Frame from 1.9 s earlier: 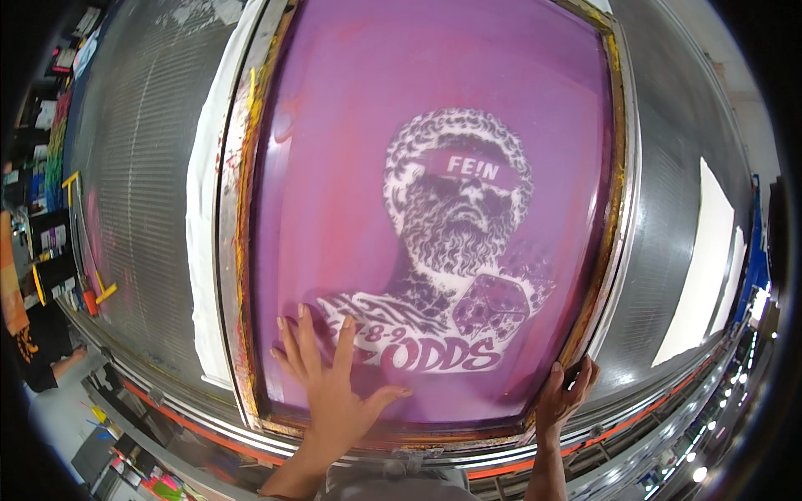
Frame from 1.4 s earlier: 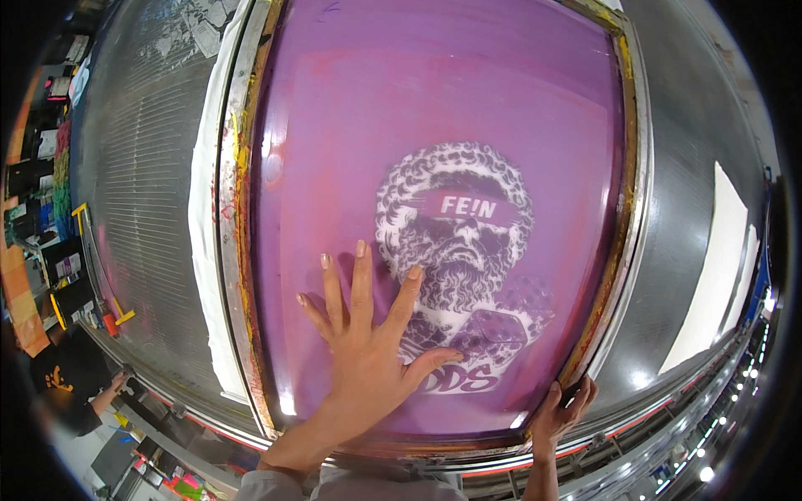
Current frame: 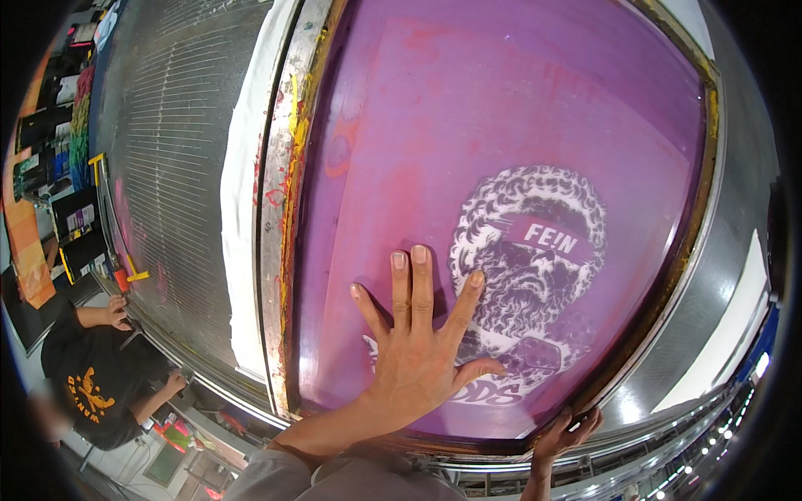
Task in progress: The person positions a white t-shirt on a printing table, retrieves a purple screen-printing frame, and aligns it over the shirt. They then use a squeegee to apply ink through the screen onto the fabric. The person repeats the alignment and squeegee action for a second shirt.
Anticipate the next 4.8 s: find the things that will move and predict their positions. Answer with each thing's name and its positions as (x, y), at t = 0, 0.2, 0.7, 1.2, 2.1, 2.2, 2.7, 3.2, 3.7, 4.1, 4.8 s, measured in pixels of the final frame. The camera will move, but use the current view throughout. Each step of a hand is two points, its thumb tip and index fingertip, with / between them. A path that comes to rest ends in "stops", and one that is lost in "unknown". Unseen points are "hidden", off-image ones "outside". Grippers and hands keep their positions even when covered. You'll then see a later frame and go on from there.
purple screen-printing frame: (520, 219) (523, 219) (523, 226) (529, 225) (545, 227) (545, 227) (545, 231) (535, 246) (519, 256) stops
right hand: (572, 411)/(596, 403) (570, 412)/(594, 403) (565, 412)/(588, 405) (558, 410)/(587, 403) (562, 405)/(594, 398) (564, 405)/(594, 398) (565, 404)/(595, 397) (567, 395)/(596, 391) (570, 386)/(598, 381) (574, 382)/(599, 376) (584, 372)/(600, 366)

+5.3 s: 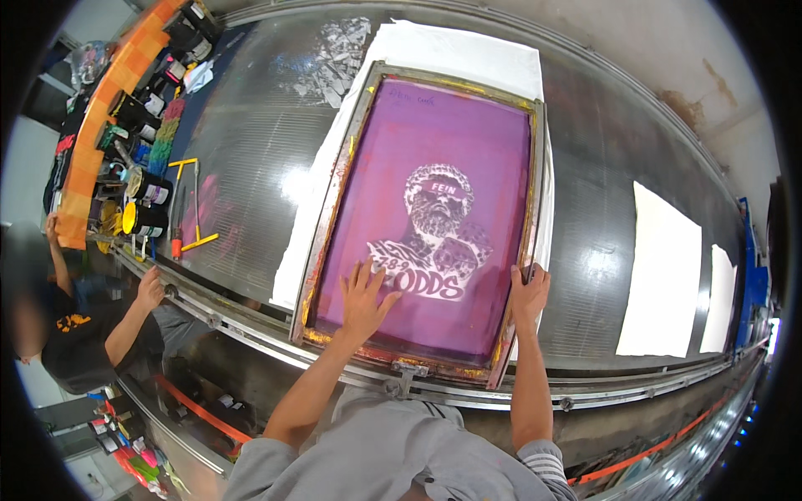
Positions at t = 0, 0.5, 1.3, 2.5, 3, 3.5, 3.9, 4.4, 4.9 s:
left hand: (399, 294)/(384, 268) (463, 232)/(447, 197) (486, 242)/(469, 206) (489, 245)/(470, 211) (488, 244)/(470, 209) (491, 249)/(477, 207) (489, 233)/(466, 195) (477, 219)/(462, 197) (425, 263)/(395, 236)
right hand: (518, 271)/(539, 264) (519, 283)/(537, 277) (516, 295)/(536, 285) (518, 293)/(538, 285) (517, 296)/(539, 285) (526, 294)/(545, 287) (515, 271)/(538, 266) (508, 269)/(531, 252) (501, 267)/(526, 246)

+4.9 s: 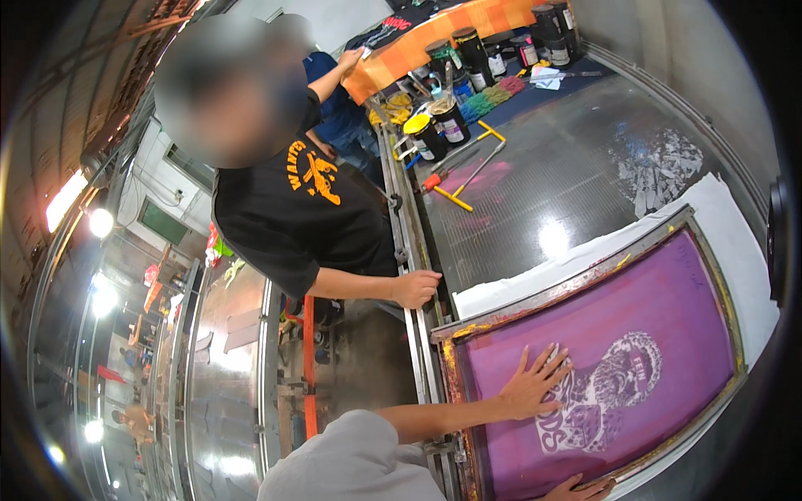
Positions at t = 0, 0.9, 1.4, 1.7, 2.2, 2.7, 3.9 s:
left hand: (562, 404)/(572, 362) (536, 401)/(553, 368) (476, 415)/(495, 391) (475, 415)/(490, 393) (475, 416)/(491, 392) (479, 415)/(495, 391) (517, 398)/(535, 339)
right hand: (588, 470)/(616, 476) (584, 472)/(612, 482) (496, 468)/(530, 464) (481, 477)/(506, 476) (482, 476)/(508, 476) (487, 477)/(513, 479) (542, 459)/(568, 462)

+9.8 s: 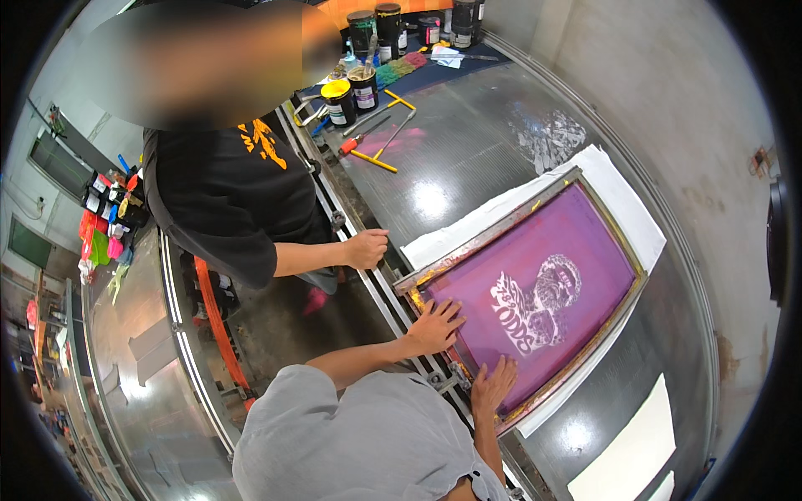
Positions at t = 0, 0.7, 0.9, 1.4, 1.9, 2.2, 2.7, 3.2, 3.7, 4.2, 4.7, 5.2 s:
right hand: (486, 366)/(505, 357) (535, 345)/(551, 337) (536, 408)/(555, 412) (518, 430)/(531, 434) (512, 432)/(529, 435) (511, 433)/(529, 433) (511, 431)/(529, 433) (517, 431)/(533, 433) (519, 430)/(535, 432) (509, 434)/(528, 434) (507, 435)/(527, 436) unknown

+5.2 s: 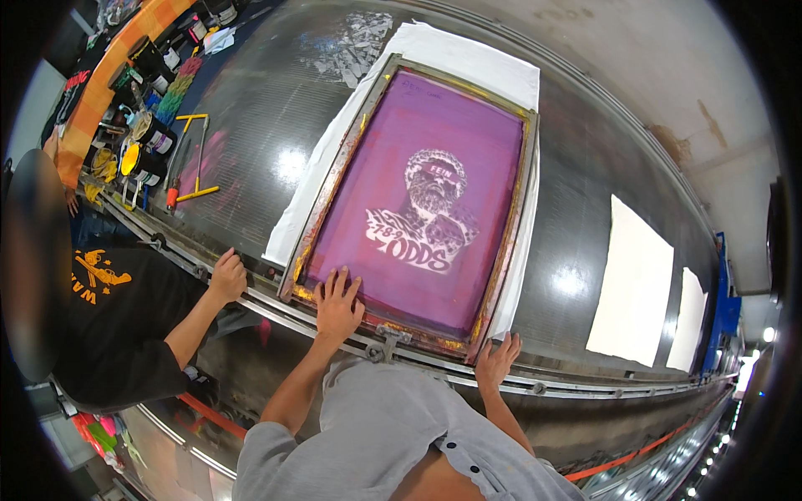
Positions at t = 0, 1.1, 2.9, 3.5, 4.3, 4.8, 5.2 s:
left hand: (357, 302)/(357, 278) (358, 303)/(358, 279) (373, 290)/(368, 269) stops

